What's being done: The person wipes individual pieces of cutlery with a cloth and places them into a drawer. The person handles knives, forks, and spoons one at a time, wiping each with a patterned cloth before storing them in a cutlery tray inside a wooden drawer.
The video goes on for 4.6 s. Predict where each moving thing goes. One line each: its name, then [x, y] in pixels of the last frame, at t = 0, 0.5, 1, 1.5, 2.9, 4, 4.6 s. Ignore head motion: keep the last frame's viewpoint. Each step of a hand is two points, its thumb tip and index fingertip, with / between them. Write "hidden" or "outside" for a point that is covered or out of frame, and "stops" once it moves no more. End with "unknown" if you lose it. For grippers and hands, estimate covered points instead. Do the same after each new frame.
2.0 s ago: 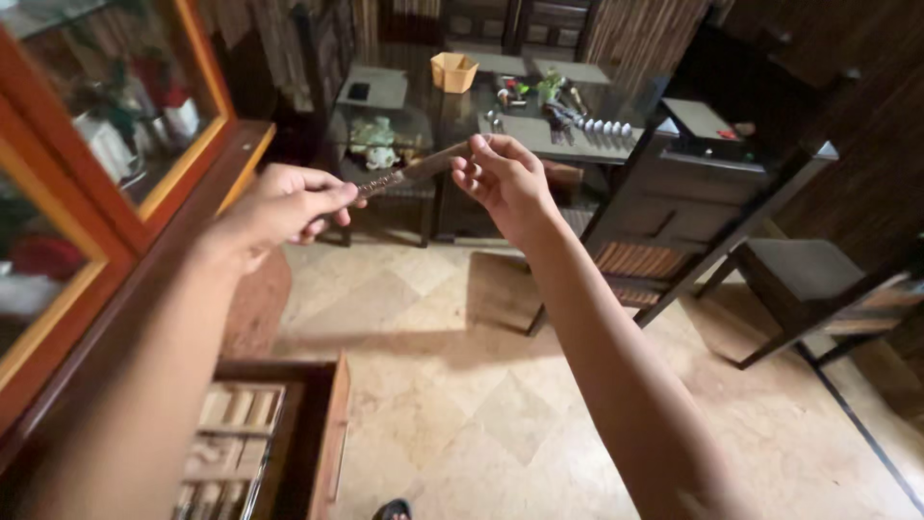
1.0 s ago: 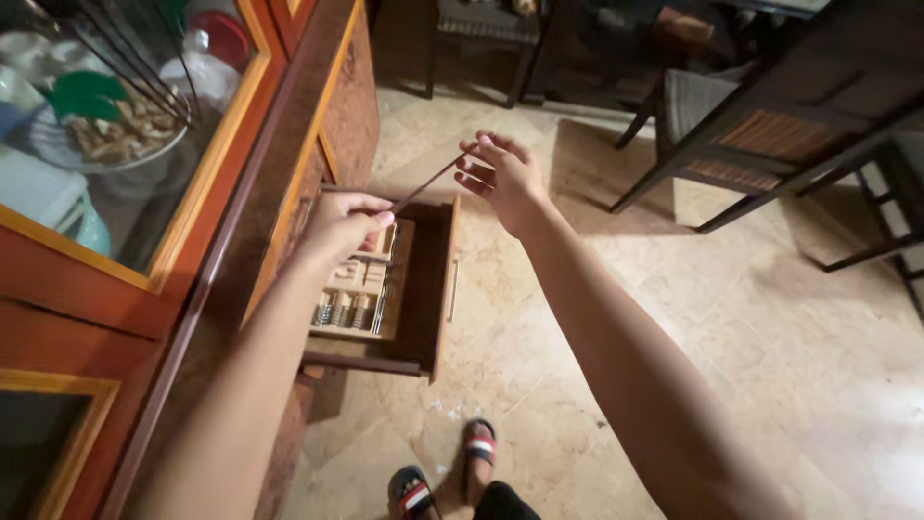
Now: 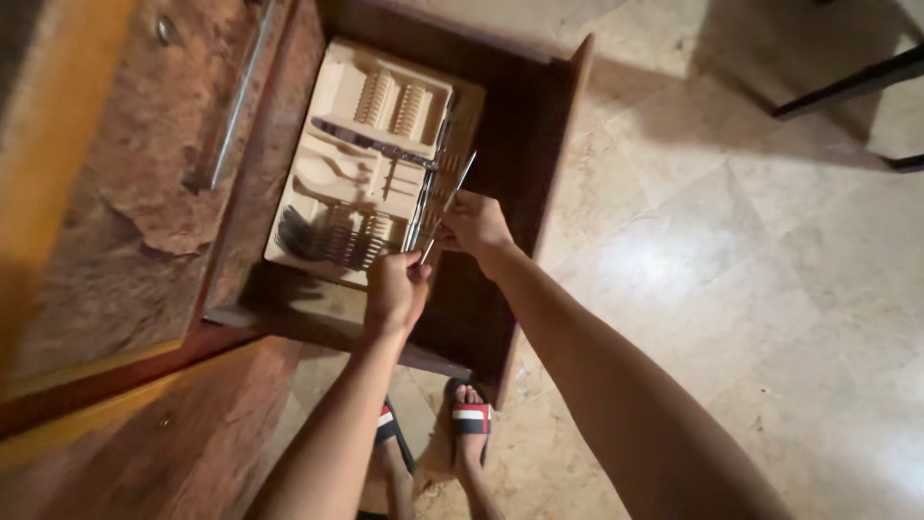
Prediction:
table knife with ornate handle: [442, 218] [428, 234] [423, 234] [420, 232] [423, 225] [421, 226] [435, 243]
left hand: [422, 262]/[422, 254] [414, 257]/[420, 253] [405, 255]/[412, 249] [404, 248]/[409, 247] [399, 244]/[400, 224] [392, 245]/[399, 224] [434, 205]/[437, 204]
right hand: [436, 206]/[434, 208] [437, 221]/[432, 206] [433, 229]/[427, 217] [434, 232]/[428, 218] [441, 238]/[427, 214] [440, 243]/[421, 226] [475, 195]/[470, 195]

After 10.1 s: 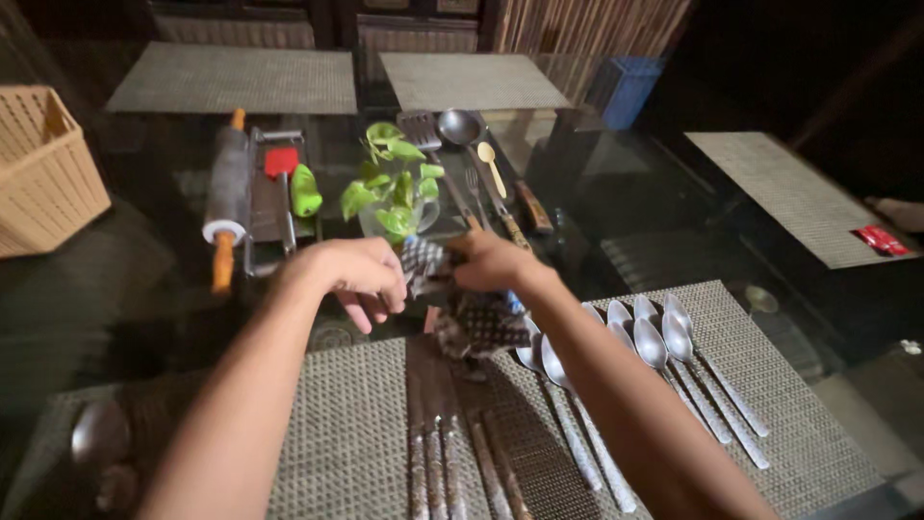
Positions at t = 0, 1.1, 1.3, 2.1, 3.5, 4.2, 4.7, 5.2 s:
table knife with ornate handle: [449, 429] [440, 410] [433, 407] [483, 242] [527, 214] [561, 197] [611, 224] [634, 258]
checkered patterned cloth: [465, 300] [476, 279] [486, 267] [488, 269] [574, 220] [530, 238] [567, 222] [595, 215]
left hand: [396, 305]/[401, 301] [419, 323]/[395, 295] [415, 318]/[390, 297] [448, 216]/[441, 210] [453, 204]/[454, 194] [480, 190]/[475, 175] [506, 198]/[511, 188] [523, 214]/[520, 223]
right hand: [451, 279]/[450, 253] [479, 263]/[474, 228] [489, 253]/[485, 221] [496, 248]/[486, 219] [623, 172]/[644, 147] [551, 208]/[555, 161] [590, 193]/[604, 152] [635, 165]/[649, 139]

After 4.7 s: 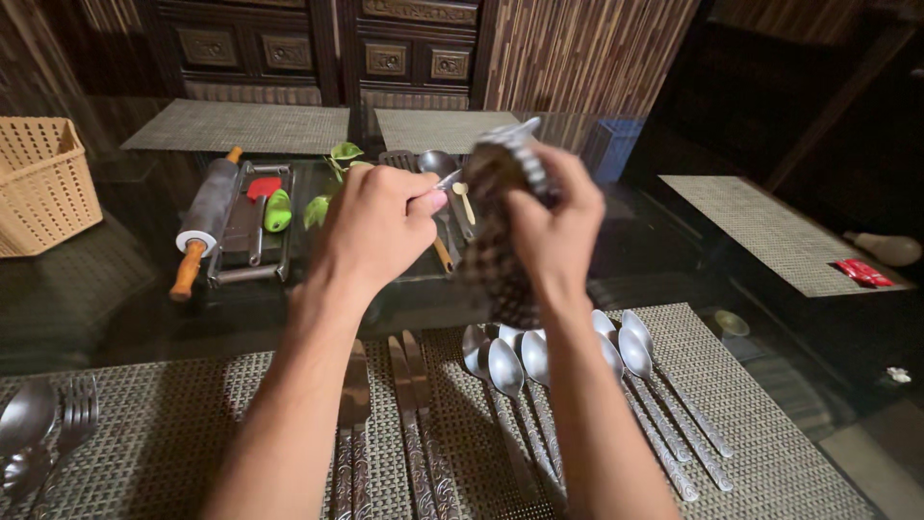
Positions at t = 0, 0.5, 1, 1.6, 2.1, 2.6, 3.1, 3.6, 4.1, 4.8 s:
table knife with ornate handle: [456, 175] [463, 196] [438, 171] [451, 178] [448, 181] [447, 178] [444, 177] [447, 184] [419, 157] [447, 151]
checkered patterned cloth: [505, 224] [537, 220] [463, 227] [512, 212] [486, 238] [471, 224] [500, 211] [511, 208] [433, 217] [448, 225]
left hand: [432, 192]/[439, 184] [445, 205]/[444, 214] [410, 192]/[403, 198] [446, 199]/[451, 178] [416, 256]/[432, 224] [422, 198]/[407, 192] [413, 196]/[417, 187] [415, 205]/[421, 198] [389, 186]/[390, 183] [424, 185]/[432, 170]
right hand: [517, 192]/[526, 154] [561, 169]/[573, 145] [472, 183]/[480, 152] [550, 155]/[545, 142] [510, 178]/[459, 157] [497, 167]/[486, 164] [512, 164]/[532, 144] [525, 164]/[537, 149] [440, 178]/[453, 160] [472, 166]/[465, 163]

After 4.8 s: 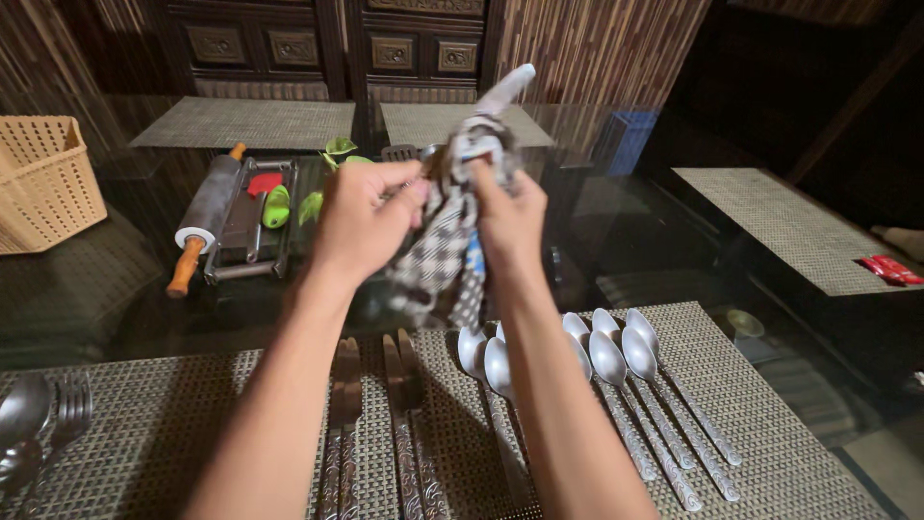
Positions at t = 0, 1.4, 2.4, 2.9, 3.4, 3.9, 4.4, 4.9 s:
table knife with ornate handle: [450, 149] [336, 147] [350, 187] [332, 176] [355, 162] [360, 162] [404, 162] [476, 165]
checkered patterned cloth: [453, 224] [435, 259] [449, 272] [429, 260] [447, 253] [429, 275] [425, 261] [460, 238]
left hand: [427, 183]/[436, 168] [332, 129]/[345, 137] [282, 143]/[295, 145] [256, 147]/[272, 147] [281, 145]/[292, 141] [352, 141]/[363, 150] [405, 152]/[415, 159] [441, 204]/[444, 202]
right hand: [477, 164]/[470, 161] [420, 246]/[414, 221] [442, 229]/[429, 207] [432, 209]/[430, 195] [461, 196]/[441, 181] [403, 231]/[402, 217] [407, 212]/[405, 202] [488, 166]/[480, 162]

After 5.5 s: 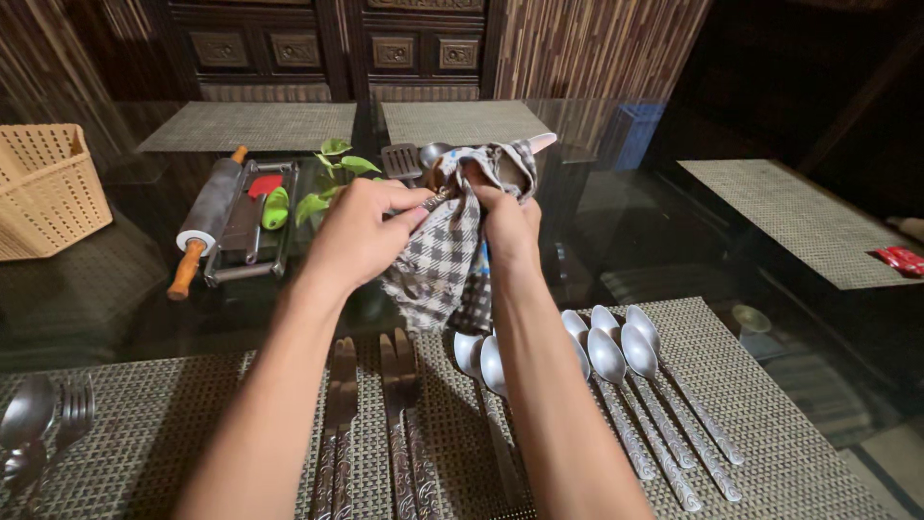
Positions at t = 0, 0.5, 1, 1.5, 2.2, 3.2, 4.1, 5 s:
table knife with ornate handle: [462, 183] [468, 197] [459, 193] [452, 192] [464, 197] [457, 202] [471, 198] [448, 171]
checkered patterned cloth: [455, 238] [505, 229] [518, 225] [470, 235] [479, 235] [484, 236] [489, 235] [496, 223]
left hand: [423, 215]/[436, 196] [428, 224]/[443, 205] [417, 213]/[427, 198] [424, 201]/[427, 194] [431, 211]/[436, 204] [420, 209]/[427, 203] [440, 212]/[444, 205] [405, 194]/[407, 206]
right hand: [476, 186]/[474, 168] [536, 181]/[529, 185] [551, 182]/[540, 181] [498, 193]/[490, 190] [510, 186]/[504, 187] [520, 191]/[505, 193] [516, 184]/[507, 190] [528, 175]/[509, 166]

